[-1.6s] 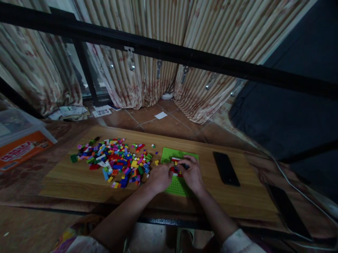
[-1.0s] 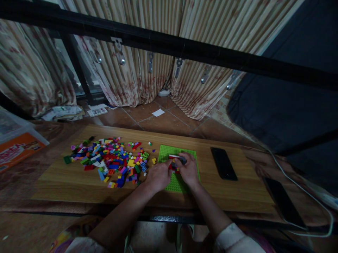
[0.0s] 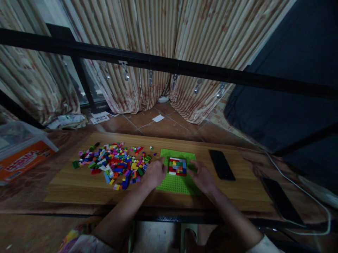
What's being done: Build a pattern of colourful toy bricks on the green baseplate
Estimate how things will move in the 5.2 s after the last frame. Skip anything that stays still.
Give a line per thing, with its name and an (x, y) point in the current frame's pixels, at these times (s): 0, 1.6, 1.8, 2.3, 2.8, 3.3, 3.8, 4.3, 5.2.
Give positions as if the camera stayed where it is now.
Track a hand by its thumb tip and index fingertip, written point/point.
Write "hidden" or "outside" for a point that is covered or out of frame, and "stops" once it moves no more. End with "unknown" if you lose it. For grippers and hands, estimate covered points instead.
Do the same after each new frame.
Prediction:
small yellow brick: hidden hidden (156, 158) (174, 167) (183, 173) (182, 169) hidden hidden (176, 169)
left hand: (165, 166)/(166, 159) (153, 165)/(156, 162) (155, 160)/(156, 160) (173, 171)/(177, 170) (183, 176)/(184, 168) (182, 180)/(185, 172) (183, 180)/(185, 171) (184, 181)/(184, 169) (181, 181)/(182, 171)
right hand: (188, 170)/(189, 162) (186, 168)/(182, 163) (187, 167)/(184, 162) (189, 165)/(186, 162) (184, 174)/(181, 176) (184, 168)/(182, 169) (185, 167)/(184, 165) (186, 166)/(184, 164) (191, 164)/(188, 162)

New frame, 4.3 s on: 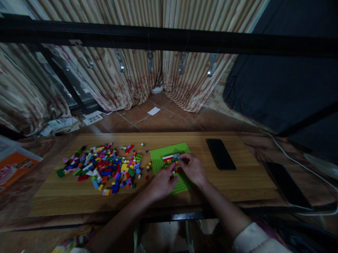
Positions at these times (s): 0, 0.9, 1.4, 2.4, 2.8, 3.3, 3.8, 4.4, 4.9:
small yellow brick: (148, 167) (148, 167) (148, 167) (148, 167) (148, 167) hidden hidden hidden (171, 168)
left hand: (179, 178)/(179, 165) (175, 178)/(177, 166) (156, 164)/(160, 164) unknown
right hand: (180, 161)/(179, 159) (186, 158)/(183, 156) (186, 163)/(182, 161) (184, 163)/(182, 162) (184, 163)/(183, 162) (184, 163)/(182, 163) (184, 163)/(182, 163) (184, 158)/(180, 158) (172, 170)/(169, 169)

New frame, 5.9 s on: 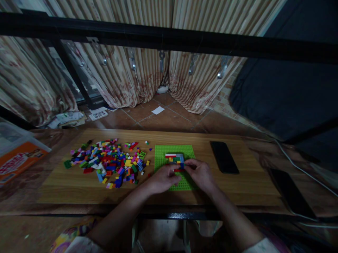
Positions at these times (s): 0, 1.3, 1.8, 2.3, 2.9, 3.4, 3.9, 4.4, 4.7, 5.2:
small light blue brick: hidden hidden hidden hidden hidden (142, 174) (145, 167) (169, 166) (172, 165) (151, 162)
left hand: (181, 179)/(184, 169) (184, 183)/(185, 165) (182, 179)/(184, 167) (136, 158)/(140, 161) (138, 170)/(143, 168) (141, 165)/(144, 164) (143, 170)/(145, 168) (169, 169)/(170, 168) (176, 170)/(173, 169) (150, 164)/(153, 165)
right hand: (185, 166)/(182, 165) (185, 163)/(184, 164) (187, 161)/(186, 163) (189, 158)/(188, 160) (186, 160)/(185, 162) (184, 161)/(184, 163) (183, 161)/(183, 163) (170, 171)/(170, 169) (175, 169)/(174, 170) (189, 164)/(188, 163)

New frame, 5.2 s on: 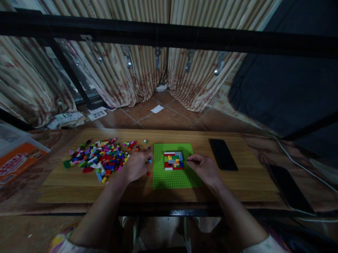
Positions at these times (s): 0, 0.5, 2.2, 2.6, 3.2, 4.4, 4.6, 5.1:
small light blue brick: (150, 161) (142, 163) (145, 160) (144, 162) (144, 165) (174, 163) (177, 164) (179, 163)
left hand: (149, 163)/(152, 163) (141, 165)/(145, 162) (147, 162)/(149, 160) (145, 161)/(146, 161) (137, 166)/(144, 163) (175, 165)/(176, 160) (177, 164)/(177, 160) (177, 172)/(182, 167)
right hand: (188, 162)/(187, 161) (182, 163)/(182, 164) (182, 161)/(183, 163) (182, 161)/(183, 164) (186, 153)/(186, 158) (175, 168)/(172, 162) (176, 167)/(174, 163) (181, 165)/(176, 161)

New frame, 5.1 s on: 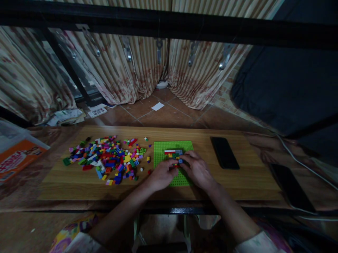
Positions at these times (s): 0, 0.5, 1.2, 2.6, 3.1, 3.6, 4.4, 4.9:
small light blue brick: (180, 161) (180, 161) (180, 161) (155, 179) (152, 179) (149, 178) stops
small red brick: (149, 171) (149, 171) (149, 171) (149, 171) (149, 171) (149, 171) (169, 164) (182, 159)
left hand: (178, 170)/(183, 165) (179, 171)/(181, 162) (180, 172)/(182, 161) (143, 161)/(149, 160) (146, 159)/(148, 157) (142, 154)/(145, 153) (139, 165)/(146, 161) (167, 168)/(172, 163)
right hand: (182, 163)/(177, 159) (184, 160)/(185, 159) (182, 164)/(183, 160) (157, 182)/(155, 181) (153, 182)/(152, 181) (154, 181)/(152, 184) (150, 173)/(149, 177) (184, 159)/(182, 159)

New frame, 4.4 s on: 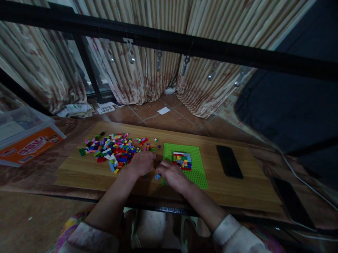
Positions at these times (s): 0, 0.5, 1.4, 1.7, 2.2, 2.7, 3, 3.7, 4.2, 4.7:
small red brick: (177, 165) (190, 162) hidden hidden hidden hidden hidden hidden hidden hidden
small purple brick: (159, 161) (159, 161) (159, 161) (159, 161) (159, 161) (159, 161) (159, 161) (159, 161) (160, 160) (179, 161)
left hand: (150, 163)/(155, 161) (176, 169)/(181, 164) (188, 179)/(188, 164) (188, 179)/(187, 165) (188, 180)/(187, 165) (185, 174)/(188, 165) (159, 156)/(163, 158) (151, 161)/(154, 162) (158, 161)/(161, 163) (179, 163)/(180, 163)
right hand: (159, 172)/(157, 176) (193, 162)/(191, 162) (192, 161)/(191, 159) (190, 161)/(190, 159) (190, 161)/(189, 160) (192, 159)/(191, 158) (198, 155)/(195, 156) (195, 157)/(193, 158) stops

